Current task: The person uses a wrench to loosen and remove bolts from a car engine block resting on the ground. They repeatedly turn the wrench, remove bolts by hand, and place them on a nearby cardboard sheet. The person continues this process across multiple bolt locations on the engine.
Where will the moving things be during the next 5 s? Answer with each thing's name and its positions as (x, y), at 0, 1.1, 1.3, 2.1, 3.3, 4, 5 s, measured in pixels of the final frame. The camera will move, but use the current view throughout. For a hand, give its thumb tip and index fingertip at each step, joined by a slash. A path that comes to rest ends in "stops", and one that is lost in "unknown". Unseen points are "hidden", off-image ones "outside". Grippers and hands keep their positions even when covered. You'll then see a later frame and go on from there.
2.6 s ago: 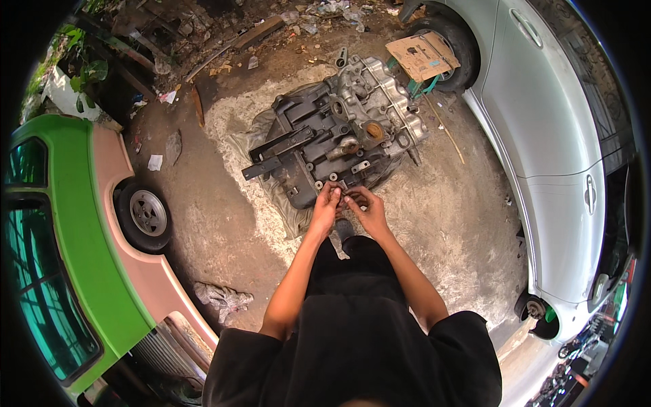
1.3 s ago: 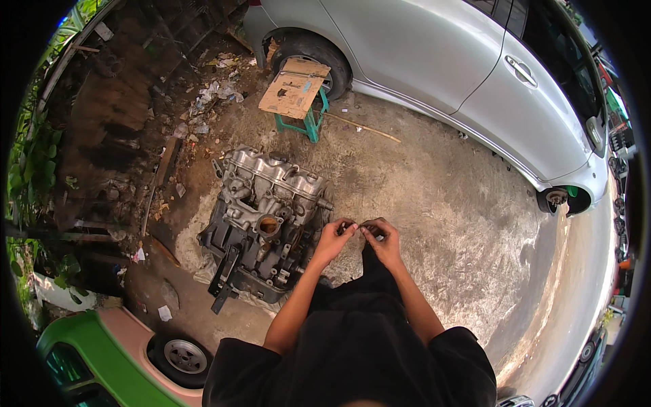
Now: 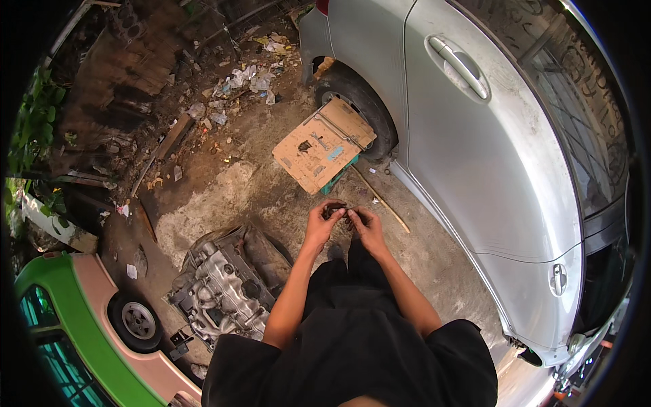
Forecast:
small metal wrench: (332, 211) (315, 146) (317, 146) (302, 149) (250, 339) (228, 357) (244, 349)
small dark bolt: (348, 211) (325, 135) (326, 135) (319, 124) hidden hidden hidden
left hand: (344, 209)/(342, 205) (318, 145)/(316, 143) (320, 146)/(317, 145) (304, 146)/(308, 145) (255, 339)/(251, 332) (227, 356)/(227, 353) (242, 347)/(242, 342)
right hand: (350, 213)/(347, 216) (331, 152)/(328, 146) (331, 151)/(328, 145) (330, 162)/(328, 158) (293, 305)/(290, 303) (228, 345)/(225, 342) (232, 340)/(231, 335)

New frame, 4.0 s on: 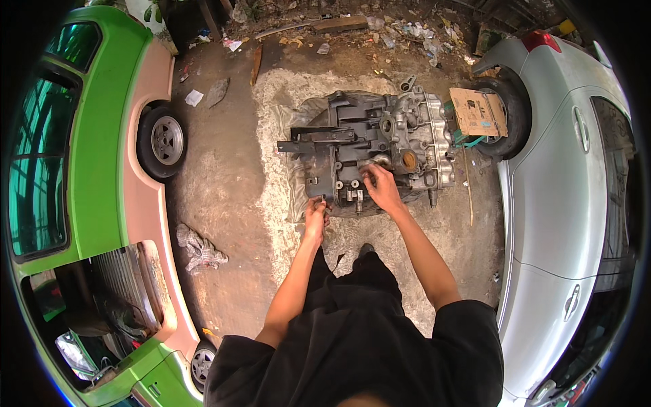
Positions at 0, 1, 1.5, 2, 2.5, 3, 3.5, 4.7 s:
small metal wrench: (321, 205) (329, 213) (332, 212) (334, 215) (342, 218) (342, 219) (341, 217) (327, 213)
left hand: (323, 202)/(323, 199) (334, 208)/(332, 205) (335, 208)/(337, 207) (339, 209)/(338, 207) (350, 225)/(337, 209) (348, 224)/(338, 214) (349, 224)/(346, 225) (328, 205)/(329, 211)
right hand: (367, 179)/(364, 174) (352, 185)/(356, 179) (352, 183)/(356, 178) (354, 183)/(358, 178) (355, 183)/(358, 178) (355, 185)/(358, 179) (360, 188)/(356, 179) (371, 189)/(359, 181)

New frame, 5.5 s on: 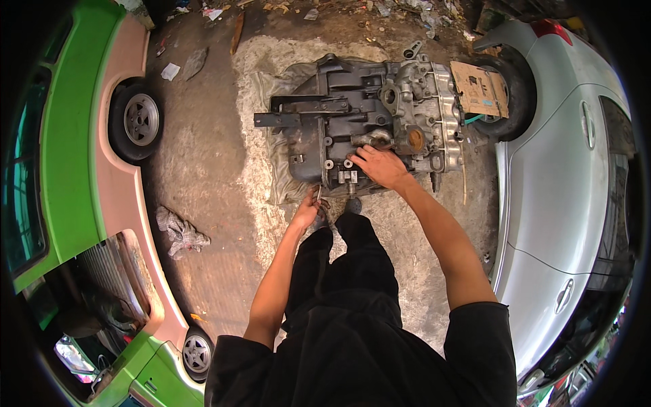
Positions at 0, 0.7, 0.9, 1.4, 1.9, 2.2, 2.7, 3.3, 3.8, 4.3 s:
small metal wrench: (318, 194) (327, 199) (327, 200) (326, 198) (324, 195) (328, 199) (333, 199) (328, 194) (330, 199) (310, 184)
left hand: (321, 201)/(317, 188) (321, 184)/(325, 189) (324, 184)/(327, 186) (326, 189)/(324, 184) (326, 189)/(326, 186) (331, 199)/(330, 190) (340, 200)/(323, 185) (336, 189)/(318, 182) (337, 201)/(330, 190) (313, 175)/(315, 179)
right hand: (367, 165)/(353, 156) (374, 175)/(370, 163) (379, 176)/(374, 164) (404, 187)/(414, 177) (372, 189)/(380, 182) (346, 193)/(351, 190) (386, 190)/(384, 183) (391, 177)/(398, 178) stops

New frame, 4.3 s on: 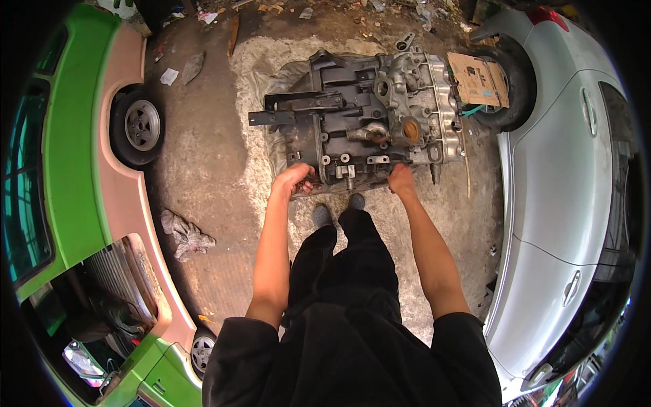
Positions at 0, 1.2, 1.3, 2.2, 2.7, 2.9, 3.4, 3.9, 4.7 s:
small metal wrench: (309, 181) (327, 194) (329, 195) (323, 192) (332, 196) (333, 194) (333, 194) (318, 191) (316, 185)
left hand: (312, 172)/(314, 176) (328, 201)/(323, 182) (331, 198)/(325, 182) (330, 188)/(326, 183) (340, 197)/(324, 182) (339, 196)/(318, 181) (341, 200)/(324, 188) (318, 181)/(323, 189) (317, 183)/(320, 184)

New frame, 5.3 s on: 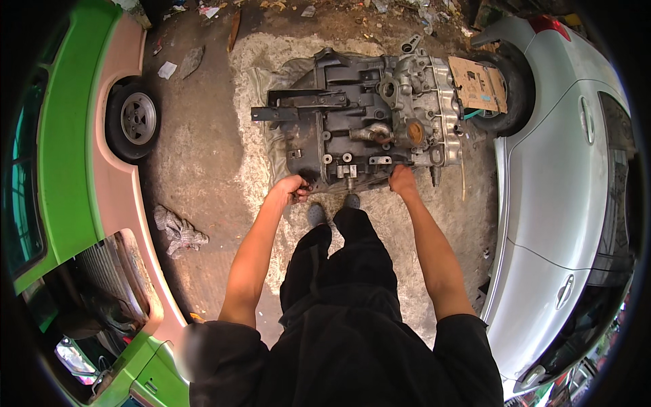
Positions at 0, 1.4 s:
small metal wrench: (306, 187) (319, 190)
left hand: (306, 185)/(312, 184) (325, 183)/(325, 182)

